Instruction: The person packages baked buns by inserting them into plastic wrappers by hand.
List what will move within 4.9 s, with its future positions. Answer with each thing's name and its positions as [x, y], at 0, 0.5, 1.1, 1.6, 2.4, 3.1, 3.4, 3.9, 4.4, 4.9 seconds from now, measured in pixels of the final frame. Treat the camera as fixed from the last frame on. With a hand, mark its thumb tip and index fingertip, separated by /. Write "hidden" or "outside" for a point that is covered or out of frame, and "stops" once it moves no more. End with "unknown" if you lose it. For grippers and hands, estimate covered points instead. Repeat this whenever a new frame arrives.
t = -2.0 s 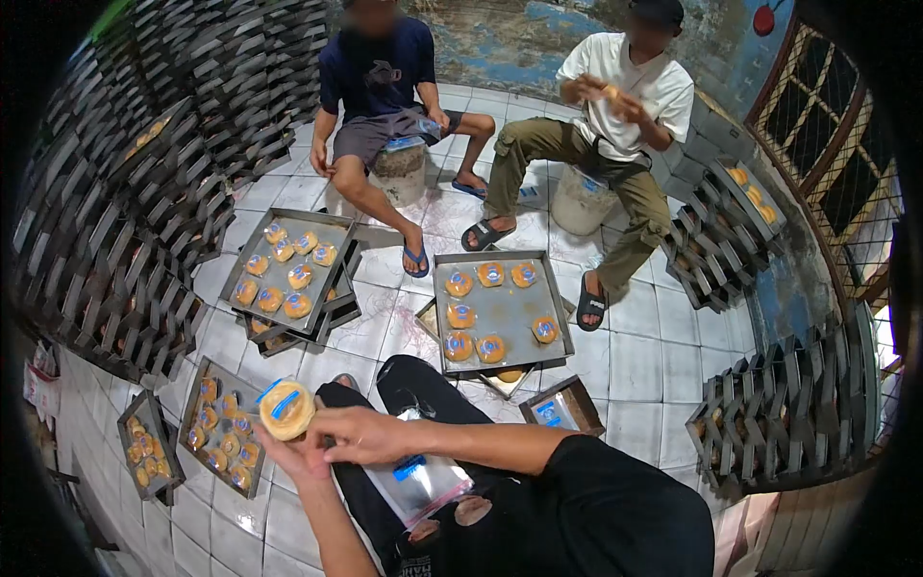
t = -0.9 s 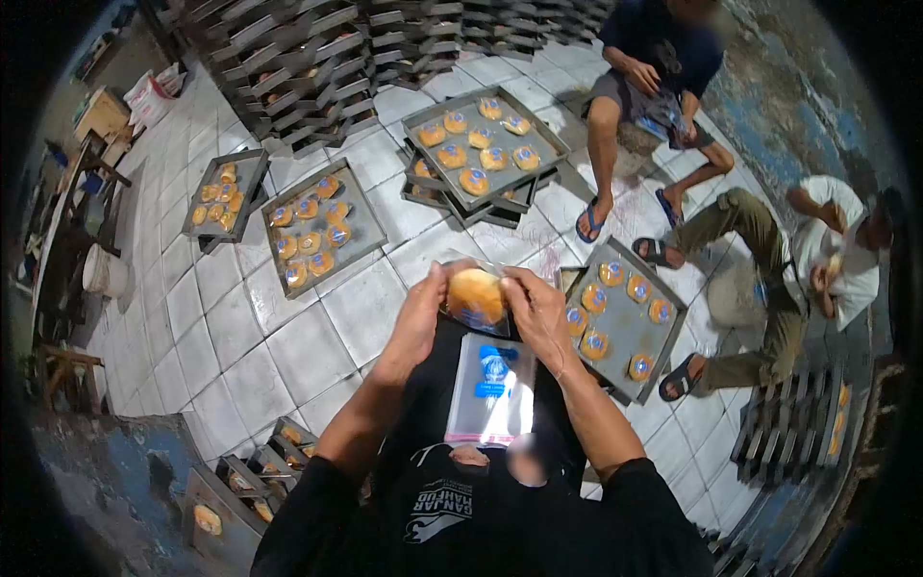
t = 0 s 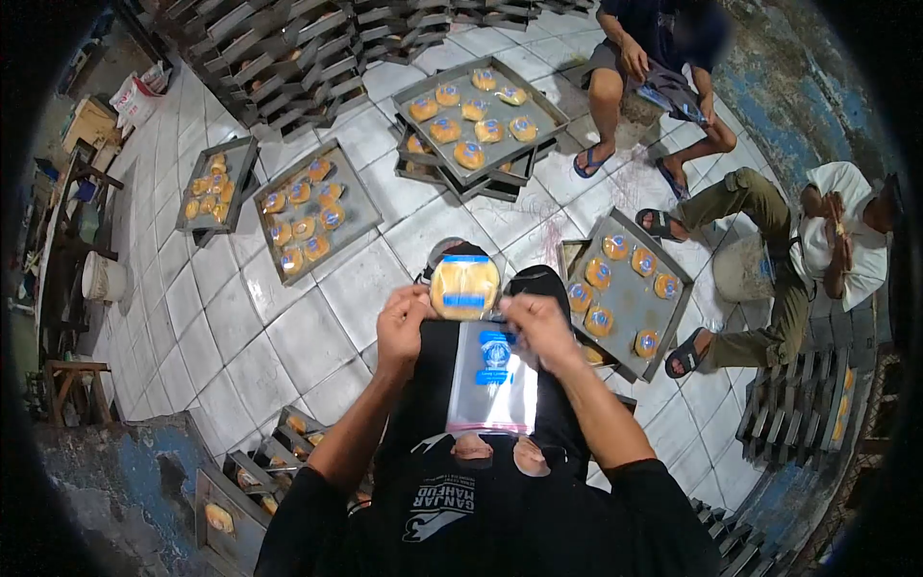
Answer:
bun in clear wrapper: [464, 286] [621, 275] [466, 98] stops
round golden bun: hidden hidden hidden hidden hidden [597, 344] [590, 343] [631, 280] [532, 290] [472, 259]
clear wrapper with blue print: hidden hidden hidden [517, 371] [475, 229] [489, 219] [495, 221] [487, 205] [502, 245] [464, 240]
left hand: [420, 294]/[428, 306] [516, 298]/[514, 261] outside [503, 367]/[513, 332] [466, 259]/[474, 262] [481, 245]/[477, 245] [485, 244]/[479, 237] [475, 227]/[480, 231] [493, 257]/[518, 260] [439, 249]/[469, 231]
right hand: [502, 303]/[509, 327] [611, 299]/[635, 288] [558, 336]/[573, 314] [604, 343]/[611, 324] [568, 397]/[568, 398] [599, 345]/[605, 346] [593, 340]/[607, 344] [640, 293]/[636, 277] [531, 332]/[534, 301] [485, 303]/[469, 264]

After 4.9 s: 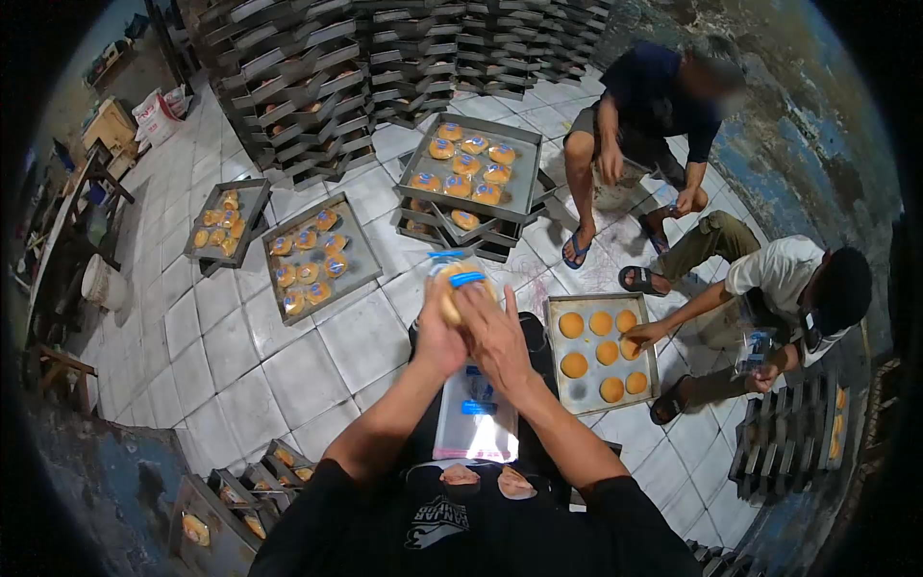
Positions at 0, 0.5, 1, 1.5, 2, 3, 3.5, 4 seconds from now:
round golden bun: [464, 293] [441, 274] [462, 325] [454, 324] [585, 354] [577, 388] stops
round golden bun: [573, 365] [573, 365] [573, 365] [573, 365] [573, 365] [573, 365] [564, 352] [532, 319]
clear wrapper with blue print: [459, 277] [442, 279] [463, 328] [454, 324] [583, 353] [575, 387] stops
left hand: [437, 283]/[463, 271] [400, 261]/[441, 256] [431, 288]/[453, 288] [416, 315]/[422, 333] [469, 351]/[464, 317] [460, 290]/[461, 297] [456, 287]/[454, 288] [457, 266]/[462, 273]
right hand: [474, 329]/[462, 293] [458, 384]/[467, 370] [488, 301]/[489, 301] [489, 335]/[492, 353] [579, 372]/[598, 356] [581, 374]/[579, 381] [560, 349]/[574, 353] [535, 340]/[548, 308]

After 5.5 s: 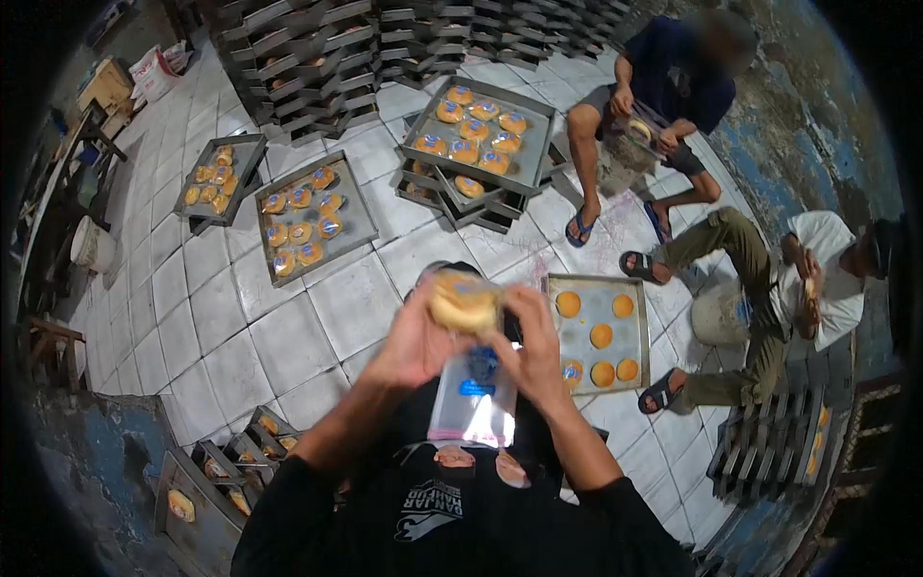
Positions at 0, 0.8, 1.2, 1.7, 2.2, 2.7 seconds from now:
round golden bun: [464, 303] [459, 314] [572, 308] [570, 333] stops
clear wrapper with blue print: [464, 300] [458, 315] [569, 306] [570, 333] stops
clear wrapper with blue print: hidden hidden hidden [576, 366] [543, 345] [466, 237]
left hand: [411, 265]/[454, 265] [424, 305]/[428, 321] [482, 298]/[496, 284] [505, 410]/[554, 399] [465, 392]/[483, 378] [466, 258]/[465, 268]
right hand: [485, 336]/[492, 316] [496, 324]/[491, 342] [584, 338]/[590, 333] [570, 381]/[570, 375] [533, 386]/[535, 373] [567, 335]/[567, 339]

